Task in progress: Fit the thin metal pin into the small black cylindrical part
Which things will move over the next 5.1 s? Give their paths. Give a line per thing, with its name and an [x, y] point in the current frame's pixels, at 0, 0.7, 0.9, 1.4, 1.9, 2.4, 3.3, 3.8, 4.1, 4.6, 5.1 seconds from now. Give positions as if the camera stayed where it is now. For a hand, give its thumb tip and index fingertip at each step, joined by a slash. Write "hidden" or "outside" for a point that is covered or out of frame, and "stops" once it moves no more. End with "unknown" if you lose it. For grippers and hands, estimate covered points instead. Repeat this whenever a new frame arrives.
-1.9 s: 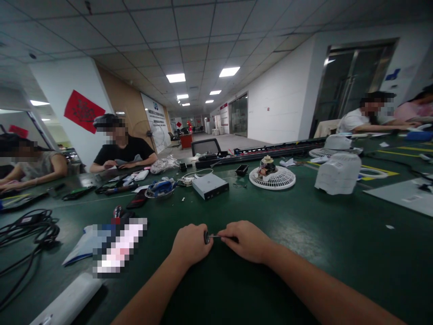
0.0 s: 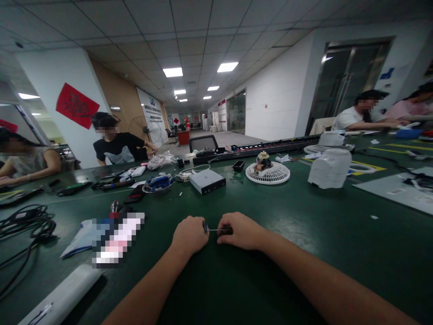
small black cylindrical part: [204, 227] [209, 230] [210, 231] [211, 235] [212, 236] [200, 222] [204, 227] [204, 227] [204, 226] [206, 228] [202, 224]
thin metal pin tool with dark handle: [222, 230] [221, 218] [223, 223] [219, 225] [218, 225] [224, 216] [222, 222] stops
left hand: [204, 228]/[203, 233] [215, 228]/[212, 236] [216, 230]/[213, 238] [217, 235]/[215, 243] [218, 238]/[217, 240] [205, 222]/[201, 224] [207, 226]/[204, 230] [207, 226]/[203, 229] [206, 225]/[202, 227] [207, 228]/[203, 229] [206, 224]/[200, 227]
right hand: [221, 243]/[220, 236] [216, 226]/[214, 223] [215, 230]/[214, 229] [214, 233]/[216, 229] [213, 237]/[215, 233] [222, 217]/[217, 217] [220, 225]/[215, 226] [220, 225]/[216, 227] [219, 226]/[215, 227] [217, 229]/[214, 232] [218, 236]/[223, 231]

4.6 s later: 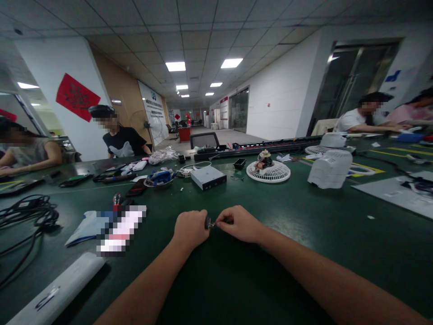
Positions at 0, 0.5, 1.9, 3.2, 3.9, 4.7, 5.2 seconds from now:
small black cylindrical part: [207, 222] [203, 219] [209, 213] [210, 221] [211, 224] [214, 230] [213, 230]
thin metal pin tool with dark handle: [223, 221] [223, 219] [228, 206] [227, 214] [224, 221] [221, 219] [221, 223]
left hand: [208, 223]/[204, 223] [207, 218]/[201, 221] [206, 218]/[210, 207] [209, 222]/[205, 227] [213, 226]/[209, 230] stops
right hand: [219, 224]/[215, 226] [219, 230]/[224, 226] [224, 212]/[220, 209] [218, 221]/[213, 217] [216, 230]/[212, 221] [216, 235]/[216, 227] [215, 231]/[214, 226]

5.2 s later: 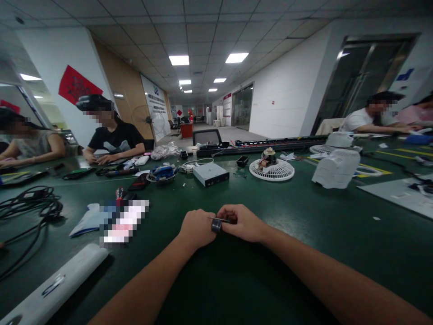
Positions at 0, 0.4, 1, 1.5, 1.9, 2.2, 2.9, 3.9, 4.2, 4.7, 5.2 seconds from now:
small black cylindrical part: [216, 226] [216, 221] [212, 209] [209, 212] [210, 211] [210, 212] [210, 211] [212, 211] [214, 213] stops
thin metal pin tool with dark handle: [224, 219] [223, 209] [230, 200] [230, 208] [231, 210] [230, 211] [235, 204] [234, 201] [231, 205] [232, 204] [233, 210]
small metal ring: hidden hidden hidden hidden hidden [216, 213] [223, 215] [225, 205] [221, 210] [221, 211] hidden
left hand: [214, 225]/[213, 227] [217, 225]/[215, 221] [215, 213]/[215, 206] [210, 214]/[213, 207] [210, 214]/[214, 207] [210, 214]/[214, 207] [211, 214]/[212, 207] [213, 214]/[215, 206] [218, 218]/[219, 208] stops
right hand: [218, 227]/[217, 222] [220, 220]/[220, 216] [227, 203]/[225, 202] [228, 210]/[224, 209] [229, 213]/[226, 213] [228, 214]/[225, 214] [230, 212]/[233, 214] [225, 205]/[223, 203] [224, 211]/[220, 211] stops

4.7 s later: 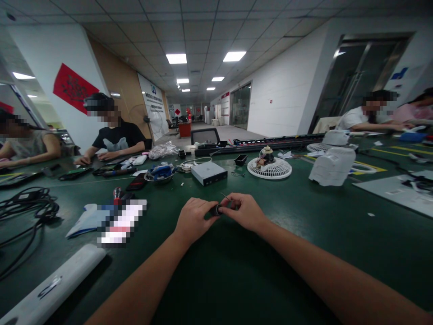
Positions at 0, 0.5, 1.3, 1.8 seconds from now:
left hand: [217, 216]/[219, 206] [217, 216]/[218, 206] [217, 215]/[221, 206] [208, 213]/[210, 206]

